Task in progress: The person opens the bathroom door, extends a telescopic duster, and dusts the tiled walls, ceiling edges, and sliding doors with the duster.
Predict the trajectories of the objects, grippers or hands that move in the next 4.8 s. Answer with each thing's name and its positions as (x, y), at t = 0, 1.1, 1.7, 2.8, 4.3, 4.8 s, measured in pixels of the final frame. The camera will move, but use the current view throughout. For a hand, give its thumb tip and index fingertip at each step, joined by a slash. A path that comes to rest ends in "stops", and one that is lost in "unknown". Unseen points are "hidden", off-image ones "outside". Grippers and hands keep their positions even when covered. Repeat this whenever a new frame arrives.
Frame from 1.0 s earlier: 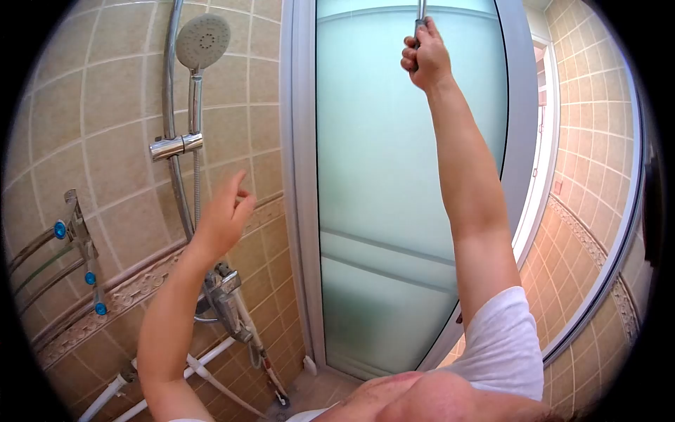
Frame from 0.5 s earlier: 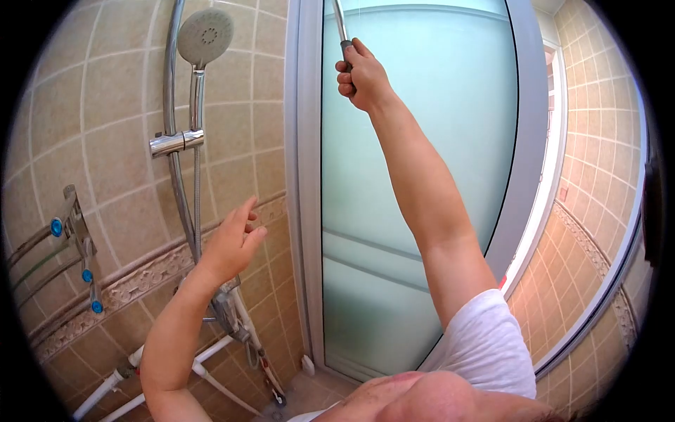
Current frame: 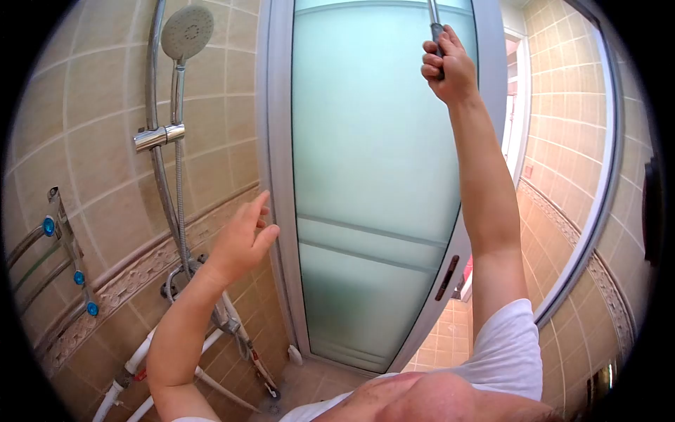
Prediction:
gray fluffy duster with telescopic metal pole: (433, 13) hidden hidden (592, 77) (577, 106) (549, 102)
left hand: (274, 231)/(265, 195) (343, 270)/(338, 231) (436, 269)/(437, 233) (427, 262)/(421, 237) (437, 280)/(433, 259) (404, 279)/(402, 259)

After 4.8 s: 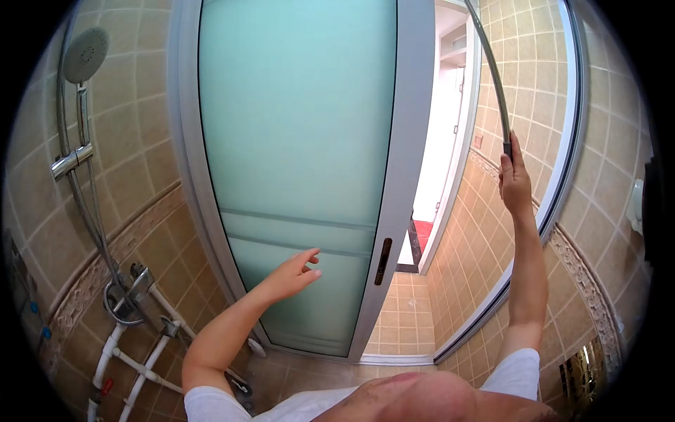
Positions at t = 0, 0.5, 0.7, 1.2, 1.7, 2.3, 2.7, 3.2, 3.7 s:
gray fluffy duster with telescopic metal pole: (491, 61) (372, 60) (287, 93) (314, 30) (282, 67) (450, 70) (467, 63) (434, 95) (358, 191)
left hand: (319, 273)/(318, 250) (360, 199)/(349, 175) (361, 153)/(345, 149) (338, 70)/(321, 63) (325, 132)/(309, 125) (450, 155)/(436, 133) (469, 125)/(455, 104) (453, 161)/(441, 146) (421, 295)/(411, 285)
right hand: (503, 156)/(510, 134) (436, 223)/(442, 199) (410, 248)/(409, 225) (370, 182)/(371, 160) (362, 230)/(362, 211) (417, 247)/(411, 240) (436, 218)/(429, 213) (440, 241)/(439, 239) (426, 345)/(430, 343)

